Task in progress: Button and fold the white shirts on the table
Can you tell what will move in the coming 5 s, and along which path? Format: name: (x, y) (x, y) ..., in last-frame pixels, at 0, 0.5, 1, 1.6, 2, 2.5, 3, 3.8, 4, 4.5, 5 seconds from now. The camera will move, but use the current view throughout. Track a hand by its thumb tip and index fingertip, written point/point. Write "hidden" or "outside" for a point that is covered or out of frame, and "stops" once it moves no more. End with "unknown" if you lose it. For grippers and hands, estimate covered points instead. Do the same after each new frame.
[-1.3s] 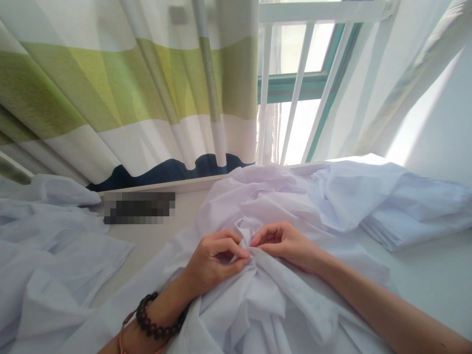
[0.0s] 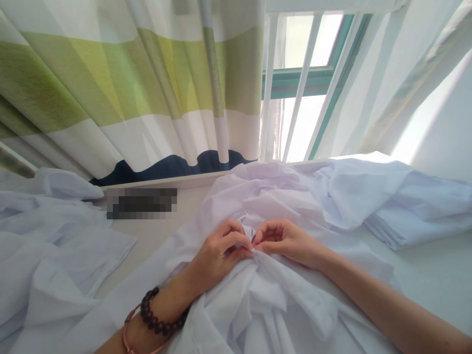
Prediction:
white button-up shirt: (264, 269) (264, 271) (265, 273) (264, 277) (263, 276) (264, 277) (265, 277) (271, 284) (275, 289) (274, 297) (271, 298)
left hand: (250, 250)/(252, 251) (246, 248)/(250, 251) (250, 250)/(254, 254) (248, 257)/(257, 256) (247, 254)/(256, 255) (247, 262)/(257, 259) (248, 250)/(256, 249) (243, 259)/(230, 258) (254, 268)/(244, 266) (249, 334)/(252, 288) outside/(245, 289)
right hand: (258, 252)/(257, 247) (255, 247)/(254, 250) (257, 250)/(262, 258) (258, 253)/(269, 261) (253, 246)/(262, 257) (257, 251)/(270, 255) (255, 244)/(269, 257) (280, 238)/(307, 249) (303, 292)/(328, 279) outside/(293, 340) (296, 302)/(310, 306)

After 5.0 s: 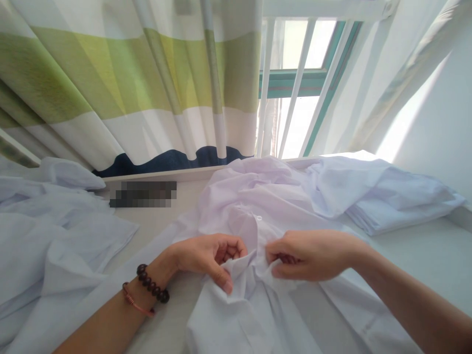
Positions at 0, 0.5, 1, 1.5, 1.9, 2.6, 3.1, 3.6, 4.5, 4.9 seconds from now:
white button-up shirt: (260, 268) (261, 264) (261, 270) (260, 259) (258, 256) (258, 255) (256, 247) stops
left hand: (224, 307)/(237, 263) (229, 281)/(243, 267) (240, 313)/(243, 293) (248, 245)/(249, 231) (238, 227)/(242, 213) (241, 222)/(243, 216) (239, 196)/(245, 184) (237, 191)/(238, 187) (235, 192)/(237, 192) (237, 191)/(235, 190)
right hand: (280, 271)/(291, 274) (299, 263)/(285, 263) (294, 298)/(275, 296) unknown

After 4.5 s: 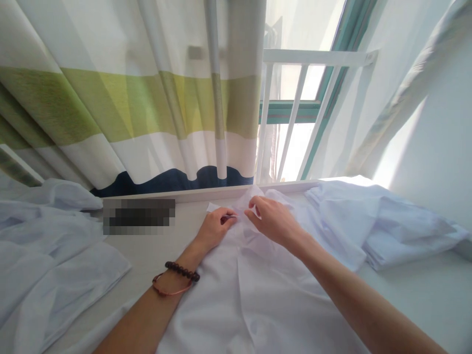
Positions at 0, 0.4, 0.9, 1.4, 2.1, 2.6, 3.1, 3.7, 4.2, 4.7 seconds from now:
left hand: (237, 218)/(238, 218) (238, 217)/(236, 216) (241, 218)/(237, 220) (222, 213)/(224, 207) (237, 212)/(238, 216) (241, 224)/(242, 228) (241, 226)/(243, 227) stops
right hand: (249, 213)/(252, 214) (258, 225)/(259, 224) (252, 210)/(259, 220) (250, 213)/(252, 217) (249, 210)/(252, 214) (246, 223)/(248, 222) (246, 224)/(248, 227) (248, 225)/(252, 224) (245, 227)/(248, 227) (245, 226)/(252, 227)

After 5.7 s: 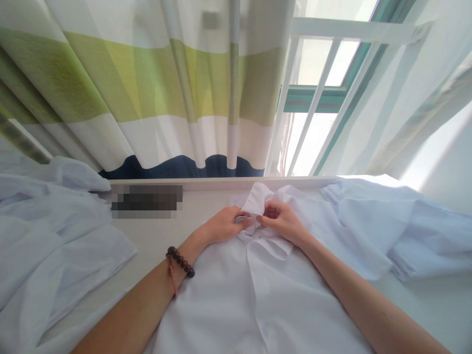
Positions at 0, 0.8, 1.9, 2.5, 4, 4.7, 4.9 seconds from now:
left hand: (254, 223)/(258, 221) (254, 221)/(256, 221) (253, 222)/(255, 221) (253, 225)/(255, 223) (253, 220)/(250, 219) (249, 222)/(248, 224) (249, 222)/(248, 225)

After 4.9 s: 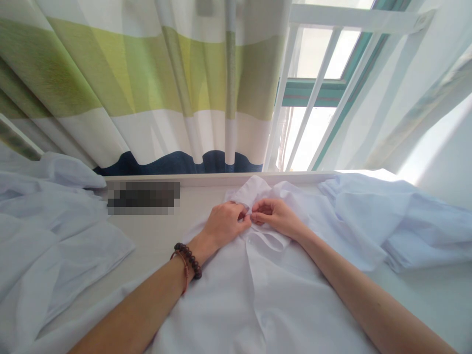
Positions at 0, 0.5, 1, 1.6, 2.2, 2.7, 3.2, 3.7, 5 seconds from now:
left hand: (246, 217)/(245, 220) (247, 216)/(245, 219) (247, 217)/(246, 221) (249, 214)/(246, 217) (248, 208)/(241, 215) (256, 207)/(234, 232) (258, 217)/(254, 220) (256, 213)/(249, 216) (256, 222)/(252, 221)
right hand: (250, 217)/(254, 214) (250, 215)/(253, 213) (249, 216)/(253, 215) (250, 214)/(253, 213) (254, 206)/(257, 206) (261, 193)/(264, 194) (262, 191)/(271, 192) (247, 227)/(262, 244) (259, 222)/(257, 225)

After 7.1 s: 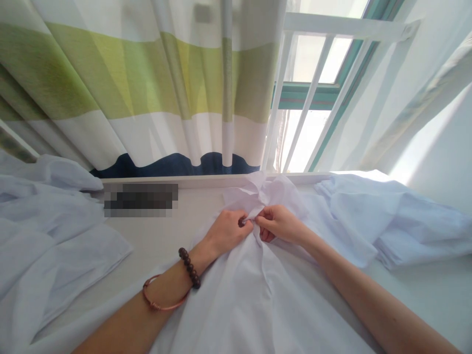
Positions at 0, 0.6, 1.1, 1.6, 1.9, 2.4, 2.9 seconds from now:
left hand: (249, 222)/(245, 232) (253, 221)/(253, 230) (250, 227)/(251, 231) (250, 217)/(248, 218) (247, 224)/(245, 221) (246, 224)/(251, 218) (247, 214)/(246, 215)
right hand: (255, 223)/(258, 229) (254, 226)/(261, 236) (256, 230)/(260, 238) (266, 245)/(278, 251) (267, 250)/(285, 262) (273, 239)/(284, 243) (271, 194)/(271, 200)

